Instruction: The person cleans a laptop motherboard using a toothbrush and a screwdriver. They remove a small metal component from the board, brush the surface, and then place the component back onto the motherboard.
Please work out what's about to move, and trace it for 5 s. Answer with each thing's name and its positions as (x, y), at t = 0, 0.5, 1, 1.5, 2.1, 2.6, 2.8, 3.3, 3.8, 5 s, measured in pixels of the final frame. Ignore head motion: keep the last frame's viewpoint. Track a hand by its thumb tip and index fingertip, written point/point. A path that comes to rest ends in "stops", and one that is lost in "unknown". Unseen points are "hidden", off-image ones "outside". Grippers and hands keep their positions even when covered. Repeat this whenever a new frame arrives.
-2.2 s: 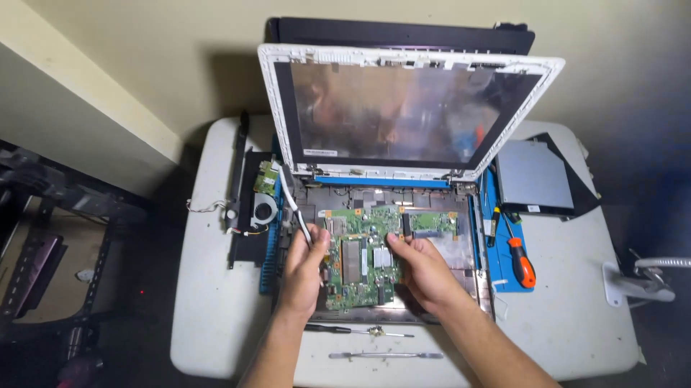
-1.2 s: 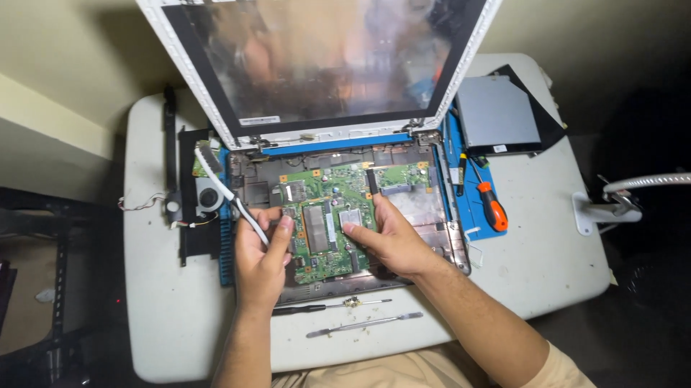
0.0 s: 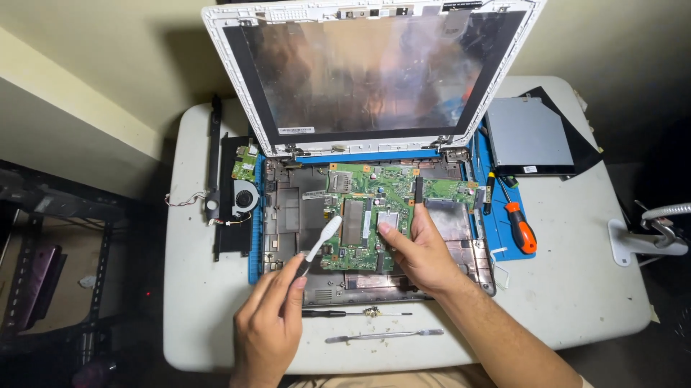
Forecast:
green laptop motherboard: (375, 213) (374, 214) (392, 197) (389, 198) (389, 198) (383, 201) (399, 193) (409, 186) (393, 197) (369, 220)
white and black toothbrush: (311, 255) (345, 243) (358, 255) (358, 248) (358, 245) (357, 238) (360, 246) (352, 273) (355, 265) (347, 253)
left hand: (301, 283)/(301, 257) (331, 275)/(338, 248) (349, 288)/(353, 262) (345, 282)/(352, 252) (341, 279)/(353, 251) (336, 268)/(353, 244) (337, 277)/(356, 251) (336, 298)/(344, 275) (342, 291)/(349, 265) (329, 278)/(339, 256)
right hand: (381, 228)/(391, 215) (380, 229)/(389, 216) (391, 220)/(405, 212) (389, 222)/(403, 215) (388, 224)/(408, 225) (385, 228)/(405, 233) (398, 216)/(421, 223) (405, 211)/(429, 215) (394, 224)/(420, 226) (374, 251)/(382, 228)

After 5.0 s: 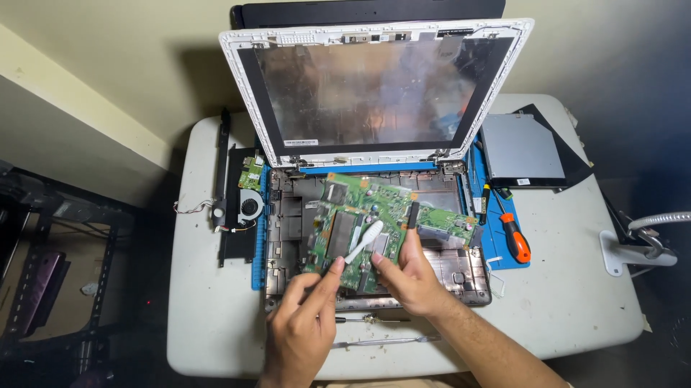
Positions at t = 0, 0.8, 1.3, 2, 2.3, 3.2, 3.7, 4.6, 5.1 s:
green laptop motherboard: (369, 228) (385, 222) (398, 217) (367, 249) (368, 252) (376, 230) (420, 222) (366, 250) (371, 251)
white and black toothbrush: (348, 260) (320, 240) (331, 257) (314, 236) (317, 238) (334, 249) (273, 252) (263, 251) (231, 245)
left hand: (331, 283)/(340, 262) (312, 267)/(315, 243) (321, 285)/(326, 259) (307, 268)/(312, 243) (308, 266)/(311, 241) (314, 274)/(329, 247) (268, 274)/(270, 257) (262, 272)/(265, 254) (239, 272)/(234, 256)
right hand: (374, 259)/(381, 236) (391, 233)/(403, 211) (398, 228)/(425, 188) (377, 256)/(383, 222) (378, 260)/(377, 219) (387, 239)/(391, 215) (431, 222)/(429, 197) (375, 235)/(374, 228) (378, 239)/(380, 226)

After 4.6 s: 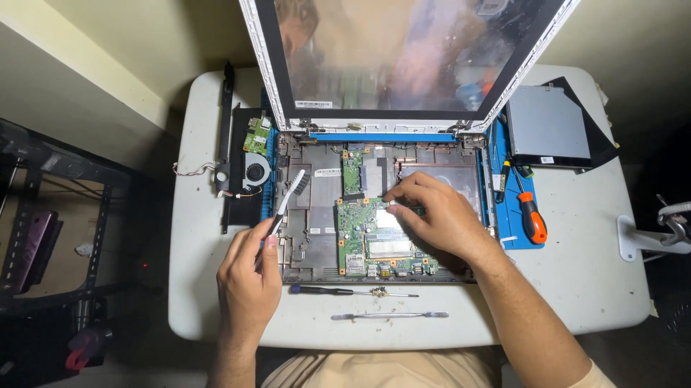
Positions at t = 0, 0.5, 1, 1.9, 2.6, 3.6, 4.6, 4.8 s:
green laptop motherboard: (376, 223) (431, 267) stops
white and black toothbrush: (276, 218) (238, 210) (262, 220) (311, 216) stops
black precision screwdriver with blue cap: (353, 292) (353, 292) (353, 292) (359, 307) (340, 225) (377, 200) hidden hidden
left hand: (269, 241)/(272, 222) (244, 239)/(238, 222) (265, 240)/(257, 219) (330, 307)/(336, 301) (303, 222)/(294, 216) (363, 188)/(363, 186) (415, 210)/(398, 234) (395, 205)/(383, 232)
right hand: (389, 207)/(387, 201) (391, 212)/(393, 199) (398, 206)/(398, 192) (414, 213)/(413, 197) (404, 215)/(410, 199) (410, 213)/(410, 200) (419, 213)/(418, 211) (409, 212)/(423, 211)

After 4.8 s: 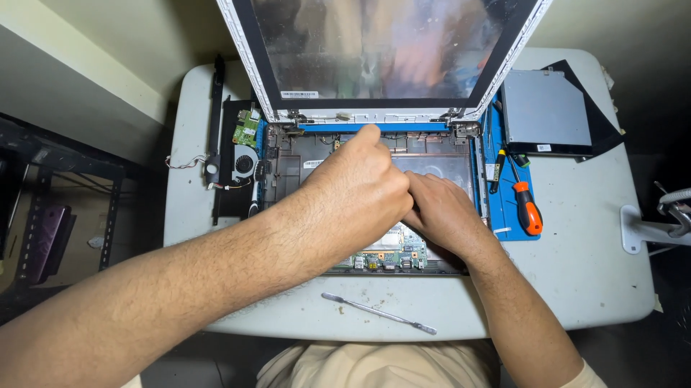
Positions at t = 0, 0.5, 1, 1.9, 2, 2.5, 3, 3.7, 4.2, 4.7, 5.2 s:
black precision screwdriver with blue cap: hidden hidden hidden hidden hidden hidden hidden (360, 174) (360, 168) (373, 178) (375, 182)
left hand: (374, 193)/(362, 220) (368, 192)/(360, 196) (362, 177)/(356, 187) (374, 174)/(373, 178) (373, 175)/(371, 178) (367, 178)/(364, 185) (347, 175)/(357, 193) (354, 174)/(325, 169) (350, 169)/(341, 162) (357, 182)/(361, 176) (358, 186)/(369, 186)
right hand: (396, 201)/(411, 201) (396, 204)/(405, 199) (395, 204)/(401, 195) (395, 203)/(403, 196) (393, 202)/(400, 195) (391, 203)/(399, 197) (390, 203)/(401, 193) (396, 201)/(398, 195) (407, 189)/(413, 187) (412, 181)/(412, 181) (409, 182)/(408, 183)

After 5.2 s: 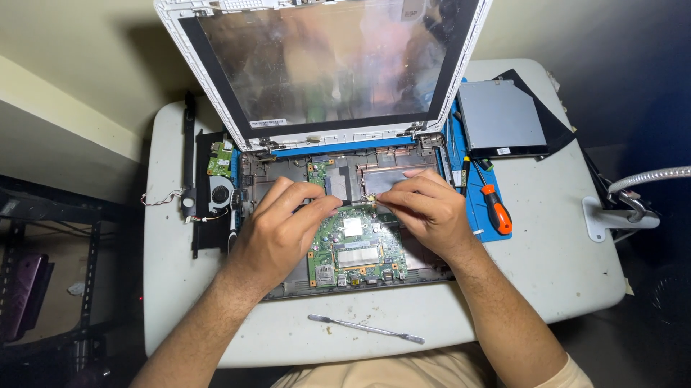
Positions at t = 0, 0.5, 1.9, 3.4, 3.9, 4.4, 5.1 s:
black precision screwdriver with blue cap: (345, 203) (348, 208) (336, 213) hidden hidden hidden hidden
left hand: (329, 209)/(339, 207) (329, 211)/(343, 215) (302, 202)/(314, 214) (366, 200)/(360, 219) (387, 205)/(378, 227) (391, 208)/(378, 211) (380, 205)/(375, 203)
right hand: (380, 199)/(379, 200) (374, 204)/(374, 203) (375, 219)/(374, 205) (385, 218)/(389, 219) (397, 220)/(386, 221) (386, 226)/(386, 217) (384, 223)/(385, 215)

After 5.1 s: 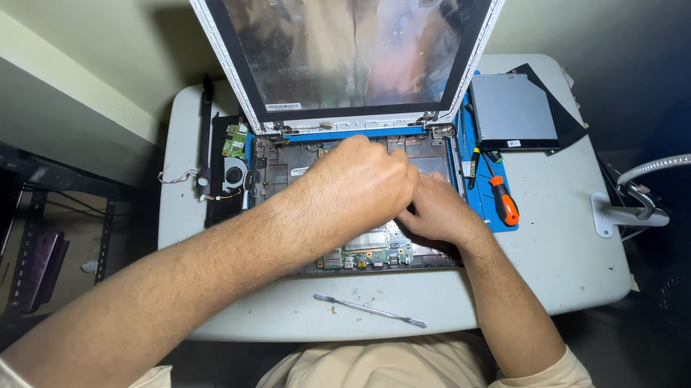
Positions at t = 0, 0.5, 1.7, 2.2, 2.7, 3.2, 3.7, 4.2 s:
black precision screwdriver with blue cap: hidden hidden hidden hidden (303, 165) (284, 214) (279, 219) (290, 223)
left hand: (390, 183)/(384, 182) (376, 176)/(375, 180) (393, 172)/(389, 177) (382, 177)/(381, 186) (296, 163)/(269, 172) (268, 211)/(258, 217) (262, 217)/(254, 223) (272, 223)/(268, 228)
right hand: (391, 207)/(393, 200) (391, 205)/(389, 196) (392, 208)/(392, 194) (392, 209)/(393, 196) (383, 200)/(382, 192) (369, 211)/(374, 207) (369, 208)/(374, 207) (383, 191)/(390, 190)

